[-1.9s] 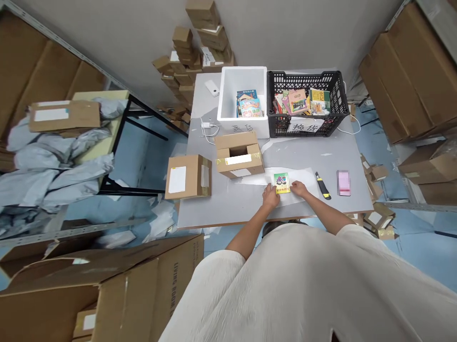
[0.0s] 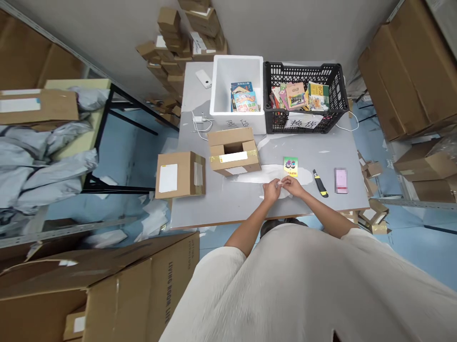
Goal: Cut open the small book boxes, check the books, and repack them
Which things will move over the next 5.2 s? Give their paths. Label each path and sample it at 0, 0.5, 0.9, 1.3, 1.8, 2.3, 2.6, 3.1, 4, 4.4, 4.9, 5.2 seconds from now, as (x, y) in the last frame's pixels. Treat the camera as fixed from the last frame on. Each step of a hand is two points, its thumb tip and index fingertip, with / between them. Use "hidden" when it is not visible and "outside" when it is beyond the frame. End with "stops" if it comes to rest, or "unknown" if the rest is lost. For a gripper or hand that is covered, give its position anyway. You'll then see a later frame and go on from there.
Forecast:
clear plastic wrapper: (283, 189) (259, 157) (235, 145) (237, 151) (236, 149) stops
left hand: (279, 184)/(281, 181) (256, 159)/(259, 155) (231, 155)/(234, 149) (238, 162)/(241, 153) (233, 160)/(236, 147) (275, 168)/(281, 160) (285, 180)/(286, 171) (288, 182)/(287, 175) (285, 175)/(284, 177) (288, 175)/(288, 177) (282, 171)/(282, 176) (283, 171)/(283, 173)
right hand: (281, 185)/(280, 182) (264, 156)/(261, 154) (239, 157)/(235, 150) (243, 158)/(239, 152) (244, 155)/(238, 149) (294, 164)/(291, 159) (298, 178)/(296, 172) (297, 176)/(295, 173) (293, 178)/(292, 179) (289, 180)/(285, 176) (294, 177)/(292, 177) (297, 174)/(294, 171)

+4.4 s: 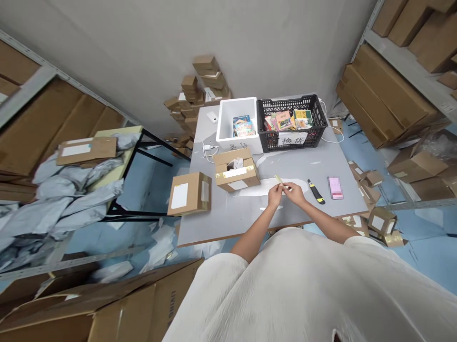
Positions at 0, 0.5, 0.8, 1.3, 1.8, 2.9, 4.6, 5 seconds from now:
small green and yellow book: (280, 182) (282, 184) (285, 182) (283, 181) (284, 177) (286, 140) hidden hidden
left hand: (283, 184)/(284, 187) (277, 182)/(278, 186) (278, 182)/(279, 184) (280, 178)/(281, 183) (281, 181)/(281, 183) (282, 145)/(280, 145) (235, 181)/(231, 177) unknown
right hand: (284, 188)/(280, 186) (289, 186)/(288, 186) (291, 183)/(289, 181) (291, 185)/(288, 180) (293, 183)/(293, 182) (290, 143)/(292, 143) (263, 174)/(263, 172) (252, 180)/(253, 174)

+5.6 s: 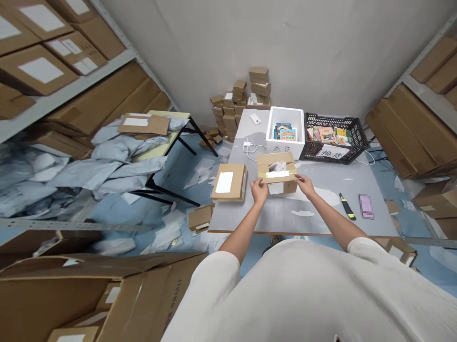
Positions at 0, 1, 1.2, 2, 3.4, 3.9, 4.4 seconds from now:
clear plastic wrapper: (278, 166) (213, 185) (178, 197) hidden hidden hidden hidden
open small cardboard box: (277, 174) (217, 191) (184, 200) hidden hidden hidden hidden
taped cardboard box with white labels: (230, 182) (230, 182) (230, 182) (215, 195) (298, 185) (303, 189) (301, 190)
left hand: (264, 184)/(263, 178) (209, 226)/(198, 216) (180, 236)/(166, 228) (197, 218)/(191, 208) (289, 199)/(287, 192) (294, 202)/(287, 199) (292, 203)/(284, 197)
right hand: (295, 180)/(294, 176) (245, 191)/(241, 184) (214, 200)/(211, 192) (217, 198)/(214, 195) (306, 199)/(304, 195) (313, 200)/(310, 192) (308, 187)/(308, 175)

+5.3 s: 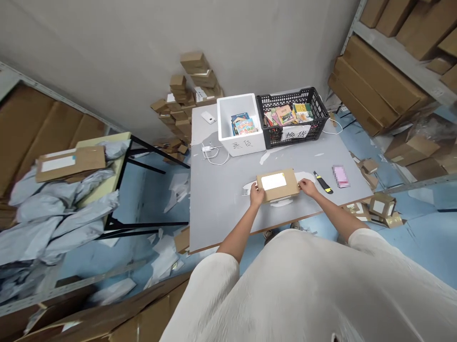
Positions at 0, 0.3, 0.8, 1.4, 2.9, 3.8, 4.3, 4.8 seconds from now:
taped cardboard box with white labels: (278, 184) (277, 185) (278, 179) (279, 183) (279, 186) (281, 182) (268, 182) (264, 180)
right hand: (299, 182)/(298, 185) (293, 179)/(294, 172) (298, 170)/(297, 170) (296, 179)/(297, 176) (294, 186)/(297, 171) (299, 180)/(297, 181) (275, 181)/(278, 173) (272, 181)/(275, 168)

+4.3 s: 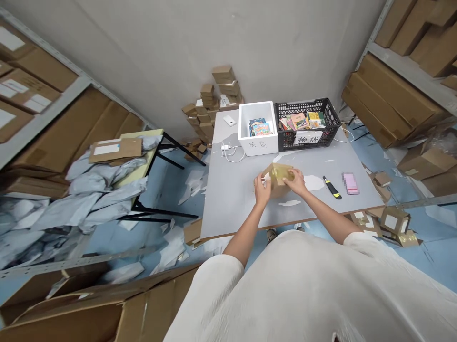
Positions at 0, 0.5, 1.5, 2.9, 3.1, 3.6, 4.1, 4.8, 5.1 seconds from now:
taped cardboard box with white labels: (278, 180) (274, 177) (275, 174) (288, 179) stops
black and yellow utility knife: (332, 188) (332, 188) (332, 188) (332, 188) (327, 182) (326, 184) (308, 163) (286, 176) (285, 175)
left hand: (268, 179)/(262, 172) (268, 182)/(264, 173) (282, 180)/(276, 173) (273, 188)/(273, 179) (281, 188)/(282, 182) (282, 188)/(283, 183) (279, 193)/(281, 184) stops
right hand: (284, 179)/(288, 172) (282, 179)/(286, 167) (293, 172)/(290, 171) (313, 181)/(311, 180) (324, 185)/(324, 182) (329, 191)/(328, 187) (310, 166)/(308, 167) (285, 179)/(285, 179) (284, 179)/(284, 178)

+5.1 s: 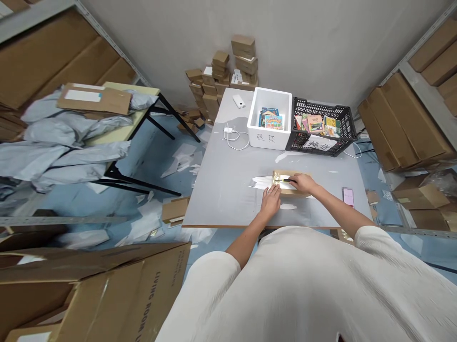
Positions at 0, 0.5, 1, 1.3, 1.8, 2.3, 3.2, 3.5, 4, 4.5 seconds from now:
black and yellow utility knife: (289, 180) (294, 181) (315, 184) (325, 187) (327, 190) (323, 188) (324, 193) (322, 192) (324, 191) (321, 195)
left hand: (278, 199)/(284, 188) (279, 198)/(283, 186) (280, 196)/(282, 186) (279, 197)/(283, 186) (297, 197)/(299, 186) (294, 198)/(297, 186) (295, 197)/(298, 186) (295, 197)/(299, 185) (295, 184)/(299, 175) (294, 184)/(299, 175)
right hand: (288, 183)/(287, 182) (294, 182)/(295, 183) (315, 186)/(314, 187) (326, 189)/(326, 190) (328, 193)/(326, 195) (325, 191)/(322, 191) (322, 195)/(324, 199) (320, 193)/(321, 198) (326, 193)/(322, 193) (322, 198)/(318, 191)

